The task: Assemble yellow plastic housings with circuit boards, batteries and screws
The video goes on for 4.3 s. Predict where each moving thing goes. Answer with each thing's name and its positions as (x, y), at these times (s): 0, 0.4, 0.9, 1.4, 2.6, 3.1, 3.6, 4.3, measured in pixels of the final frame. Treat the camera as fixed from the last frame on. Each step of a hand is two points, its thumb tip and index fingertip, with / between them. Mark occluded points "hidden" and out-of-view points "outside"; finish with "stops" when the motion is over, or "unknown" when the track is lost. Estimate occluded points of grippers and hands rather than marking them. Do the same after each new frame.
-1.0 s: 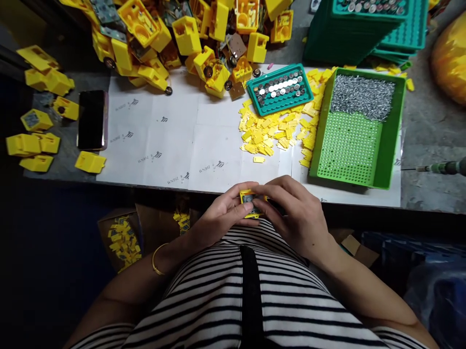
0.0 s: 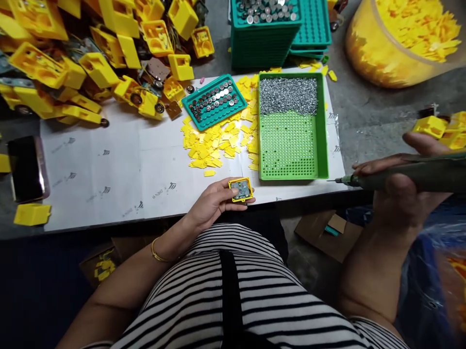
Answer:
yellow plastic housing: (241, 190) (266, 207) (268, 206) (268, 204) (266, 201) (266, 202) (266, 203) (227, 186)
small grey circuit board: (241, 190) (266, 207) (268, 206) (268, 204) (267, 202) (267, 202) (267, 204) hidden
grey electric screwdriver: (436, 167) outside outside outside hidden (411, 198) (426, 205) (424, 149)
left hand: (241, 189)/(247, 182) (269, 204)/(272, 201) (272, 202)/(275, 199) (272, 201)/(274, 198) (269, 199)/(273, 194) (271, 201)/(274, 194) (274, 199)/(276, 200) (230, 202)/(227, 178)

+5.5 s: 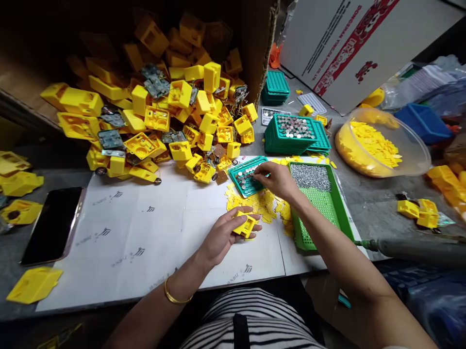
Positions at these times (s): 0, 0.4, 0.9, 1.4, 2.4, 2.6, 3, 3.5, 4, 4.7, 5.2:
yellow plastic housing: (245, 225) (242, 224) (241, 222) (228, 209) (231, 213) (233, 213) (231, 211) (228, 211) (229, 213) (234, 218) (238, 237)
left hand: (248, 214)/(251, 210) (247, 213)/(249, 210) (245, 212)/(247, 209) (230, 200)/(235, 198) (230, 204)/(235, 201) (231, 205)/(235, 202) (229, 203)/(234, 199) (229, 203)/(235, 199) (231, 207)/(236, 201) (228, 212)/(237, 206) (233, 237)/(236, 220)
right hand: (255, 176)/(253, 177) (255, 179)/(251, 176) (256, 179)/(251, 177) (239, 203)/(237, 202) (256, 184)/(253, 184) (266, 173)/(261, 173) (256, 182)/(254, 182) (237, 207)/(239, 209) (238, 209)/(237, 206) (247, 228)/(246, 221) (248, 243)/(242, 232)

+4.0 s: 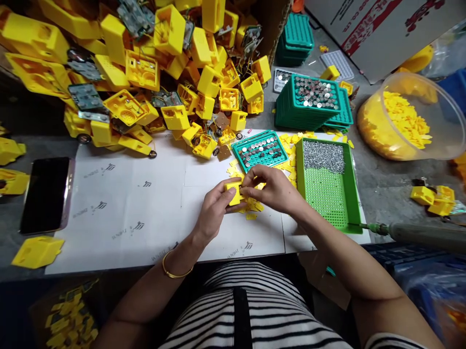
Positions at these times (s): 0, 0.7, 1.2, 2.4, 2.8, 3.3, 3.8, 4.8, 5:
yellow plastic housing: (234, 193) (239, 198) (243, 219) (241, 243) (248, 237) (252, 240) (260, 247) (297, 257) (297, 256)
grey electric screwdriver: (430, 236) (430, 236) (430, 236) (430, 236) (430, 236) (430, 236) (430, 236) outside outside
flat yellow battery cover: hidden hidden hidden (256, 230) (262, 244) (254, 237) (264, 246) (301, 257) (300, 257)
left hand: (236, 186)/(242, 180) (233, 192)/(243, 187) (238, 219)/(242, 201) (237, 238)/(241, 228) (245, 233)/(246, 222) (256, 243)/(249, 224) (264, 237)/(261, 231) (304, 249)/(301, 248) (303, 249)/(301, 247)
right hand: (244, 189)/(244, 186) (253, 210)/(252, 203) (254, 225)/(247, 214) (260, 233)/(257, 228) (267, 250)/(265, 240) (260, 242)/(258, 239) (329, 260)/(326, 233) (417, 232)/(409, 219) (412, 230)/(410, 219)

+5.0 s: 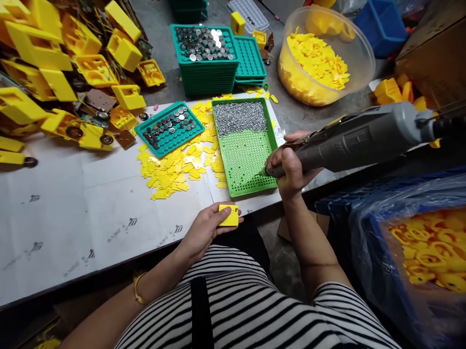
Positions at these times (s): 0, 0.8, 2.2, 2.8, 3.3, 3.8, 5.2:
yellow plastic housing: (229, 215) (228, 213) (202, 238) hidden hidden hidden hidden
grey electric screwdriver: (353, 141) hidden (351, 165) (320, 154) stops
flat yellow battery cover: (232, 214) (231, 212) (205, 233) hidden hidden hidden hidden
yellow plastic housing: hidden hidden hidden hidden (57, 136) (17, 246) outside
left hand: (232, 206)/(235, 206) (231, 205)/(234, 204) (202, 231)/(209, 229) (93, 193)/(99, 191) (105, 143)/(97, 130) (94, 233)/(89, 223) (96, 238)/(82, 210)

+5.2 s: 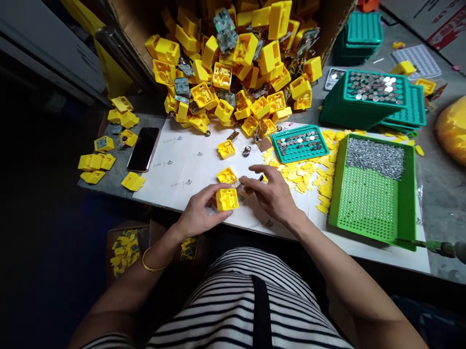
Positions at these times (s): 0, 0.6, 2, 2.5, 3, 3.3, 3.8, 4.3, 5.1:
yellow plastic housing: (226, 200) (233, 214) (209, 163) (205, 178) stops
yellow plastic housing: (227, 177) (227, 177) (227, 177) (227, 177) (245, 206) (256, 218) (269, 220) (271, 206) (274, 206)
small brown and grey circuit board: hidden (245, 201) (245, 201) (245, 201) (260, 210) (271, 215) (274, 201) (276, 192) (281, 197)
small round black buzzer: hidden (253, 204) (258, 217) (256, 218) (270, 226) (274, 226) (284, 220) (272, 216) (270, 216)
left hand: (230, 210)/(229, 186) (236, 221)/(236, 202) (210, 160)/(205, 156) (209, 187)/(215, 167) (240, 210)/(245, 196) (254, 218)/(254, 218) (278, 234)/(273, 207) (273, 218)/(269, 193) (272, 216)/(268, 195)
right hand: (253, 185)/(240, 179) (255, 207)/(251, 200) (261, 216)/(255, 212) (260, 222)/(257, 214) (270, 231)/(266, 223) (273, 231)/(269, 226) (285, 223)/(283, 214) (275, 217)/(273, 212) (271, 215)/(271, 215)

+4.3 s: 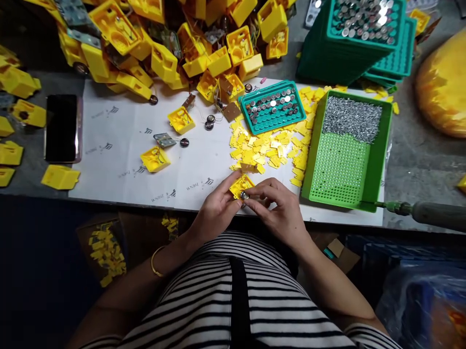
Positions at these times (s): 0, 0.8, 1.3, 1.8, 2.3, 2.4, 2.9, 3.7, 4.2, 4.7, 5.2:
yellow plastic housing: (241, 186) (244, 186) (241, 188) (240, 190) (239, 190) (238, 189) (238, 190) (240, 192) (243, 190) (240, 192) (239, 209)
small brown and grey circuit board: (248, 169) (253, 174) (247, 173) (248, 174) (244, 173) (241, 170) (235, 170) (236, 171) (243, 170) (242, 170) (254, 184)
left hand: (245, 198)/(242, 169) (244, 196)/(241, 171) (235, 182)/(242, 173) (238, 182)/(245, 169) (239, 198)/(243, 176) (242, 195)/(242, 175) (247, 197)/(239, 177) (246, 206)/(242, 182) (244, 204)/(245, 179) (251, 197)/(242, 179) (252, 203)/(247, 201)
right hand: (247, 197)/(245, 192) (244, 194)/(244, 194) (245, 196)/(242, 191) (244, 198)/(243, 194) (246, 200)/(248, 198) (253, 198)/(251, 195) (253, 200)/(247, 191) (245, 200)/(245, 194) (247, 197)/(246, 195) (271, 187)/(267, 175) (254, 186)/(249, 171)

